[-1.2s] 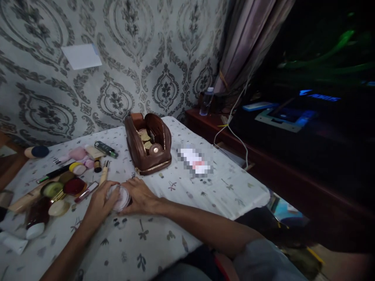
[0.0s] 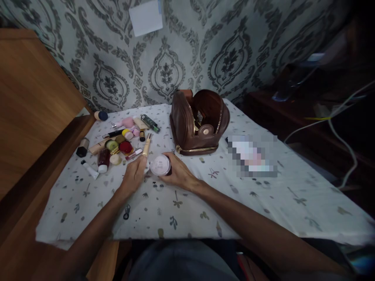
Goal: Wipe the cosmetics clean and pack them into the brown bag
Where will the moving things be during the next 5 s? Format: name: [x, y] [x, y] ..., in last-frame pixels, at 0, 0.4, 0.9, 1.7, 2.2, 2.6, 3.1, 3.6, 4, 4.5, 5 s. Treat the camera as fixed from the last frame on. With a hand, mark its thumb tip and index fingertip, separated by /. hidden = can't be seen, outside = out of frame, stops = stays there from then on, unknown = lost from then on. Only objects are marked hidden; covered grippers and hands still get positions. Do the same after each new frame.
round powder jar with rose-gold lid: [161, 165] [160, 168] [159, 167] [157, 170] [158, 169] [160, 167] [162, 163] [162, 160] [162, 158] [163, 159] [158, 176]
white wipe: [147, 166] [147, 162] [148, 162] [147, 165] [149, 167] [156, 168] [157, 165] [159, 165] [157, 165] [150, 167] [149, 169]
left hand: [146, 159]/[146, 167] [148, 158]/[147, 156] [148, 156]/[151, 156] [147, 160]/[148, 164] [149, 162]/[154, 161] [153, 167]/[160, 164] [154, 168]/[160, 165] [156, 170]/[162, 167] [154, 170]/[158, 168] [149, 168]/[151, 168] [147, 164]/[150, 164]
right hand: [160, 174]/[160, 156] [160, 177]/[156, 157] [157, 178]/[154, 155] [155, 183]/[151, 155] [154, 181]/[153, 157] [155, 179]/[155, 155] [156, 176]/[156, 153] [158, 173]/[161, 153] [164, 165]/[162, 154] [171, 155]/[162, 160] [164, 170]/[155, 172]

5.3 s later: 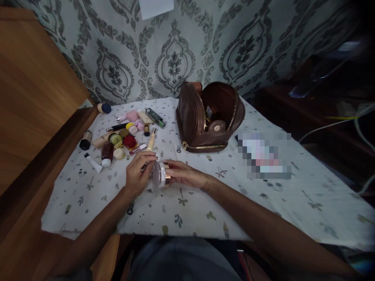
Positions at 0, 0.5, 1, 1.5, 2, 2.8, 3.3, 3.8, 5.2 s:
round powder jar with rose-gold lid: [161, 174] [165, 161] [165, 162] [168, 162] [166, 168] [166, 167] [166, 162] [164, 161] [170, 162]
white wipe: [155, 167] [154, 170] [153, 170] [165, 168] [159, 172] [158, 165] [154, 163] [151, 164] [158, 167]
left hand: [153, 160]/[157, 160] [156, 162]/[157, 163] [155, 160]/[157, 160] [162, 169]/[169, 168] [155, 163]/[166, 162] [162, 160]/[165, 155] [157, 155]/[160, 152] [154, 153]/[156, 155] [159, 159]/[163, 156]
right hand: [166, 172]/[155, 168] [169, 162]/[163, 154] [166, 163]/[166, 156] [166, 173]/[163, 151] [163, 180]/[158, 153] [166, 178]/[160, 151] [166, 169]/[165, 150] [167, 165]/[163, 150] [167, 165]/[165, 155]

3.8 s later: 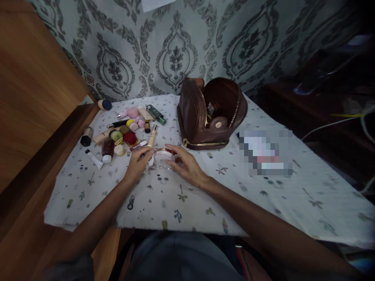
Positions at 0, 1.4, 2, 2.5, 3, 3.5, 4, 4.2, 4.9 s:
white wipe: [151, 160] [158, 164] [160, 162] [158, 162] stops
left hand: [155, 150]/[157, 152] [160, 156]/[164, 152] [159, 157]/[165, 152] [157, 157]/[164, 151] [158, 157]/[163, 151] [157, 157]/[162, 150] [156, 156]/[161, 148] stops
right hand: [167, 161]/[163, 146] [167, 162]/[166, 151] [166, 162]/[165, 151] [169, 158]/[169, 151] [172, 155]/[168, 145] [171, 157]/[166, 146] [170, 154]/[167, 146] [171, 152]/[169, 145] [164, 167]/[165, 154]

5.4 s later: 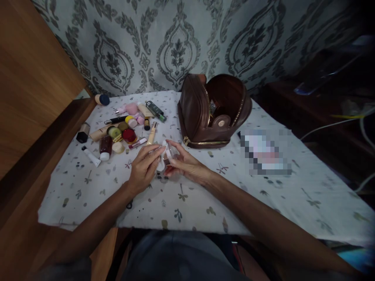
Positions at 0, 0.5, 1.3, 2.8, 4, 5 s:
round powder jar with rose-gold lid: [167, 156] [166, 157] [168, 157] [170, 158] [171, 154] [173, 150]
white wipe: [161, 162] [158, 161] [159, 161] [166, 158] [176, 164] [161, 157]
left hand: [158, 158]/[166, 148] [154, 155]/[162, 146] [155, 155]/[163, 146] [161, 163]/[174, 154] [170, 173]/[181, 170] [170, 167]/[166, 147]
right hand: [168, 162]/[166, 141] [165, 169]/[164, 149] [165, 173]/[163, 149] [171, 152]/[169, 148] [176, 143]/[172, 157] [179, 140]/[170, 150]

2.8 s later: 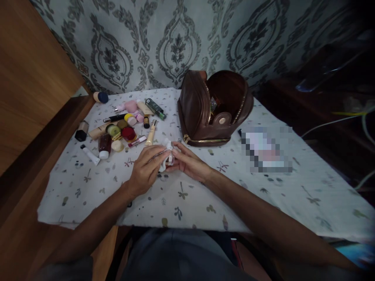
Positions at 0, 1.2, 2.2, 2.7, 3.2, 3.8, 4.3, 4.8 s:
round powder jar with rose-gold lid: [170, 156] [171, 152] [173, 148] [170, 150] [172, 151] [169, 150] [170, 154] [171, 155]
white wipe: [166, 156] [176, 163] [160, 156] [156, 157] [158, 157] [155, 153] [158, 155] [162, 155]
left hand: [161, 161]/[174, 152] [170, 171]/[181, 168] [170, 165]/[166, 145] [164, 158]/[162, 151] [167, 161]/[165, 149] [162, 157]/[160, 142] [162, 158]/[166, 148] [163, 160]/[169, 147]
right hand: [171, 150]/[168, 146] [176, 141]/[172, 155] [179, 138]/[170, 148] [174, 149]/[173, 141] [167, 158]/[170, 143] [170, 152]/[172, 147] [166, 158]/[172, 155] [166, 160]/[168, 155]

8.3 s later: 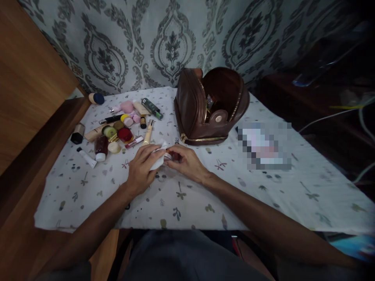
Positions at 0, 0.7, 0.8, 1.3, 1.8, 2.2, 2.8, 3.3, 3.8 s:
left hand: [160, 161]/[166, 152] [159, 160]/[166, 154] [159, 160]/[164, 154] [158, 160]/[162, 153] [161, 165]/[172, 154] [169, 171]/[170, 150] [171, 169]/[163, 146] [169, 169]/[173, 152] [168, 165]/[163, 140]
right hand: [163, 161]/[166, 157] [162, 162]/[165, 157] [162, 163]/[165, 157] [161, 162]/[162, 153] [164, 164]/[165, 159] [165, 160]/[168, 159] [166, 155]/[160, 146] [170, 148]/[166, 146] [171, 149]/[167, 143]

